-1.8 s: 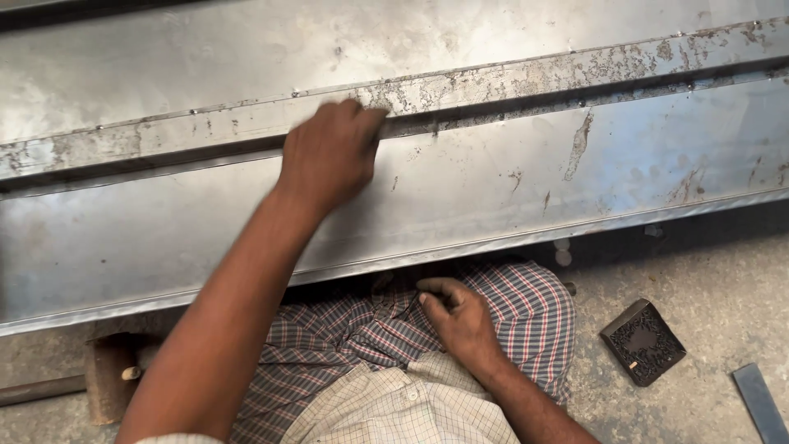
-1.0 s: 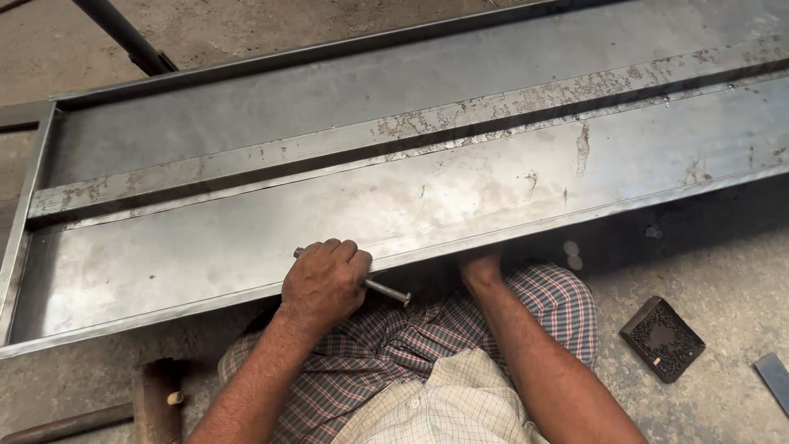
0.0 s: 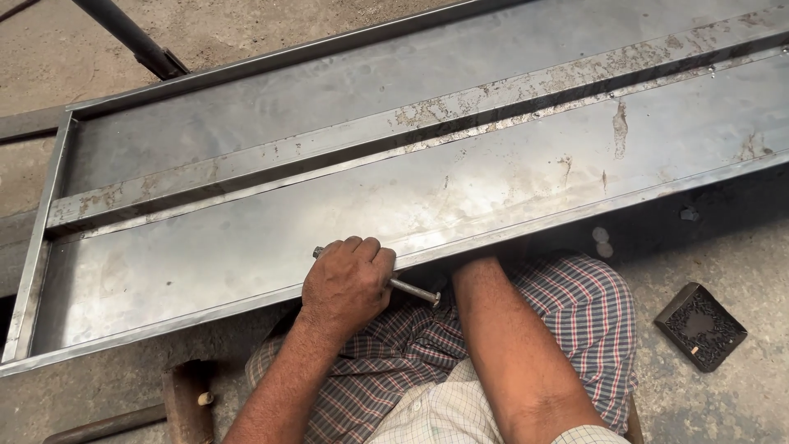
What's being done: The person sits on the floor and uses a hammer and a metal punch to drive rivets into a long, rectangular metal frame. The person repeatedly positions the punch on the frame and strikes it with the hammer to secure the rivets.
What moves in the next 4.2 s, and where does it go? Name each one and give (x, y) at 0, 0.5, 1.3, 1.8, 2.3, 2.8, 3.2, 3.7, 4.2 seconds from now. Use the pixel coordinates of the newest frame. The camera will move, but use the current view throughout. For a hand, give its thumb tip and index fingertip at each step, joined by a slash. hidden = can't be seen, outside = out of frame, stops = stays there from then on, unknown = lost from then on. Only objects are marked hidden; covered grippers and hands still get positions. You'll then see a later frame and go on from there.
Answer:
long rectangular sheet-metal frame: (499, 101) (496, 96) (495, 104) (496, 111) (481, 109) stops
metal punch: (377, 275) (373, 272) (373, 278) (368, 271) (318, 160) (340, 93) (348, 98) (354, 101) (357, 103)
ball-peen hammer: hidden hidden hidden hidden hidden hidden (494, 177) (492, 184) (512, 163)
left hand: (379, 267)/(375, 269) (379, 265)/(374, 265) (375, 273)/(373, 273) (395, 282)/(379, 259) (319, 143)/(352, 162) (357, 91)/(361, 88) (361, 94)/(366, 99) (364, 98)/(370, 103) (367, 100)/(372, 107)
right hand: (425, 190)/(442, 170) (420, 185)/(445, 159) (457, 321)/(478, 282) (636, 349)/(636, 319) (640, 384)/(647, 365) unknown

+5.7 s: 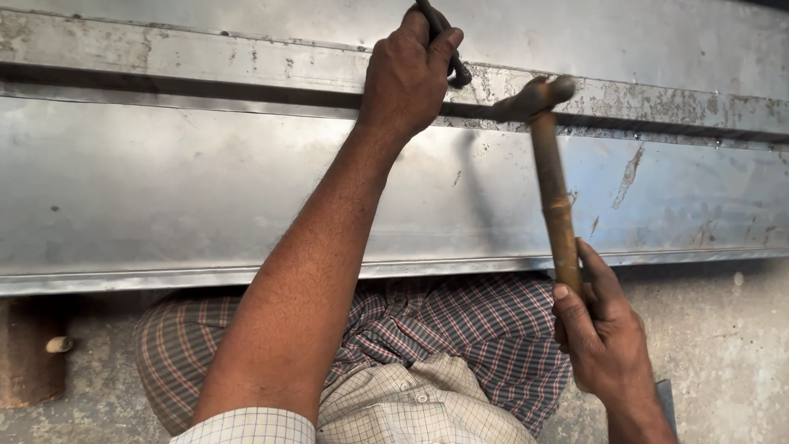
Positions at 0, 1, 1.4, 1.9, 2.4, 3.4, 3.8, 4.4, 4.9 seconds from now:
ball-peen hammer: (555, 197) (564, 204) (570, 185) (581, 174) (582, 169) (567, 171) (560, 188) (532, 205) (573, 194)
left hand: (450, 31)/(440, 45) (449, 29)/(440, 44) (448, 25)/(437, 37) (444, 18)/(434, 31) (445, 16)/(435, 33) (439, 16)/(435, 38) (445, 24)/(434, 44) stops
right hand: (561, 287)/(580, 246) (529, 286)/(563, 271) (529, 271)/(563, 251) (536, 270)/(574, 249) (535, 267)/(573, 246) (528, 265)/(565, 243) (534, 283)/(568, 256) (544, 294)/(557, 249) (563, 293)/(586, 248)

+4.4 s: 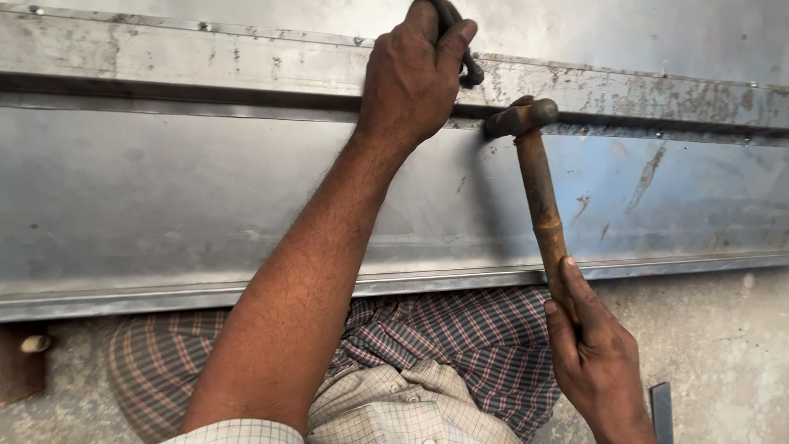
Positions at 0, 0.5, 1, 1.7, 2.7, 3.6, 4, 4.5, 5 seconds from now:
metal punch: (452, 27) (452, 27) (446, 31) (498, 92) (503, 101) (491, 49) (491, 41) stops
ball-peen hammer: (545, 216) (590, 207) (543, 218) (612, 266) (639, 201) (650, 273) (590, 252) (536, 222) (587, 220)
left hand: (467, 25)/(453, 43) (461, 23)/(451, 35) (467, 20)/(455, 34) (509, 109)/(484, 110) (502, 107)/(486, 111) (488, 51)/(470, 67) (483, 54)/(468, 65) (482, 54)/(468, 70) (485, 56)/(469, 72)
right hand: (553, 310)/(570, 263) (574, 310)/(601, 265) (559, 310)/(576, 264) (611, 373)/(637, 328) (658, 323)/(690, 276) (629, 371)/(660, 324) (577, 352)/(605, 305) (532, 314)/(558, 268) (535, 312)/(571, 272)

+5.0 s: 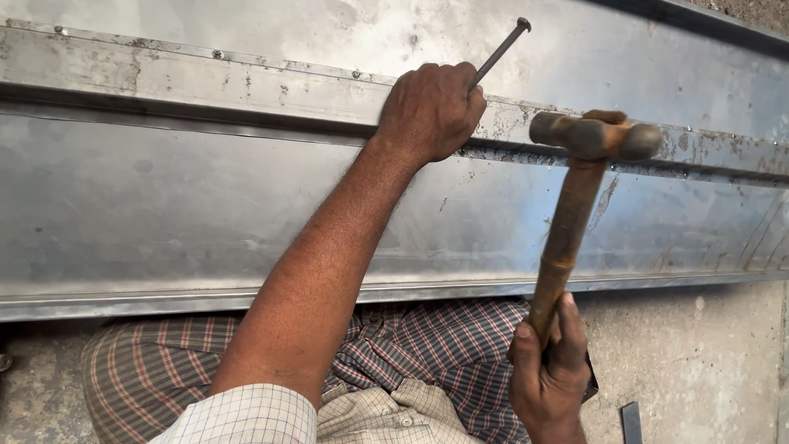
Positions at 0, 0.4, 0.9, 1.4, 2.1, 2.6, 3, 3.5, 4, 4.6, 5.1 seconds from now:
long rectangular sheet-metal frame: (508, 126) (508, 126) (508, 126) (508, 126) (508, 126) (508, 126) (508, 126) (508, 126) (508, 126) (536, 140) (572, 138)
metal punch: (478, 76) (476, 74) (479, 74) (480, 71) (479, 65) (463, 71) (458, 75) (464, 68) (446, 43) (380, 102) (432, 107)
ball-peen hammer: (565, 241) (616, 247) (602, 258) (511, 239) (588, 244) (502, 239) (515, 241) (522, 236) (609, 261) (563, 223) (604, 224)
left hand: (473, 90)/(459, 103) (474, 88)/(460, 100) (473, 89)/(460, 104) (474, 85)/(461, 100) (470, 80)/(455, 94) (466, 79)/(452, 93) (467, 78)/(452, 89) (462, 81)/(448, 92) (449, 60)/(438, 81) (382, 144)/(370, 117) (429, 143)/(418, 121)
right hand: (519, 326)/(551, 288) (530, 334)/(573, 305) (519, 334)/(552, 314) (513, 327)/(538, 290) (525, 329)/(547, 311) (511, 327)/(535, 287) (518, 327)/(545, 288) (504, 319)/(524, 283) (549, 327)/(578, 317) (553, 290)/(580, 276) (585, 285)/(612, 276)

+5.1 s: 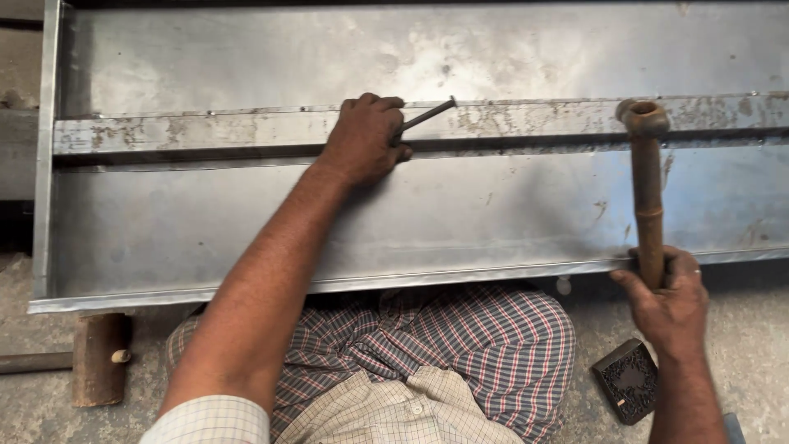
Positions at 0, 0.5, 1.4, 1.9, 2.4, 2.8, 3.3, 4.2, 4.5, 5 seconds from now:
long rectangular sheet-metal frame: (552, 121) (582, 125) (600, 133) (600, 133) (600, 133) (652, 171) (678, 177) (664, 159) (657, 156) (643, 145)
metal punch: (406, 125) (423, 121) (414, 111) (409, 105) (417, 116) (347, 295) (359, 319) stops
ball-peen hammer: (648, 203) (675, 387) (534, 419) stops
left hand: (411, 156)/(396, 139) (420, 155)/(408, 138) (389, 151)/(373, 141) (412, 141)/(398, 124) (420, 151)/(405, 131) (362, 315)/(343, 302) (362, 306)/(348, 319) (367, 296)/(348, 316) stops
right hand: (615, 271)/(651, 258) (617, 420)/(636, 420) (624, 349)/(629, 344) (630, 364)/(639, 368) (518, 366)/(514, 352) (438, 295)/(439, 294) (431, 213)/(433, 210) (426, 196)/(436, 189) (425, 193)/(438, 186) (423, 188)/(441, 181)

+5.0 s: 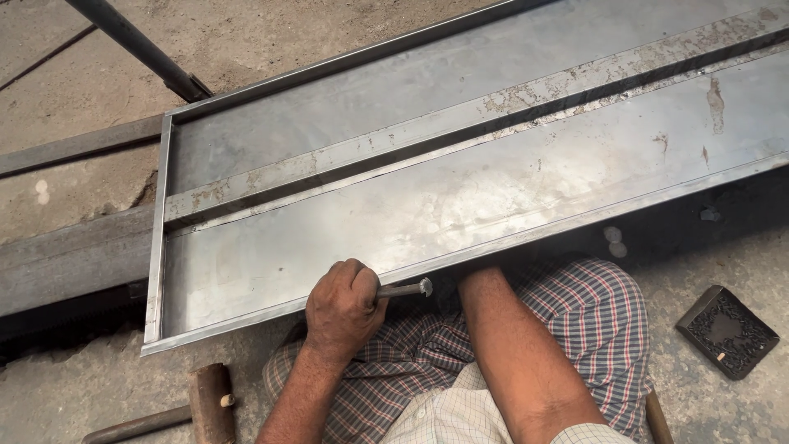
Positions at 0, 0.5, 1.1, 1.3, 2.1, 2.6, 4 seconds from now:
metal punch: (382, 292) (386, 293) (380, 291) (383, 286) (316, 231) (367, 106) (376, 122)
ball-peen hammer: (656, 412) (656, 412) (656, 412) (677, 407) (769, 386) outside (535, 194)
left hand: (387, 279)/(368, 291) (391, 281)/(371, 292) (386, 287)/(368, 292) (390, 289)/(370, 292) (312, 220)/(347, 238) (391, 108)/(393, 113) (393, 122)/(393, 124)
right hand: (427, 193)/(446, 185) (430, 191)/(453, 182) (435, 203)/(464, 192) (459, 263)/(493, 246) (679, 402)/(680, 367) (730, 401)/(746, 370) (565, 261)/(571, 218)

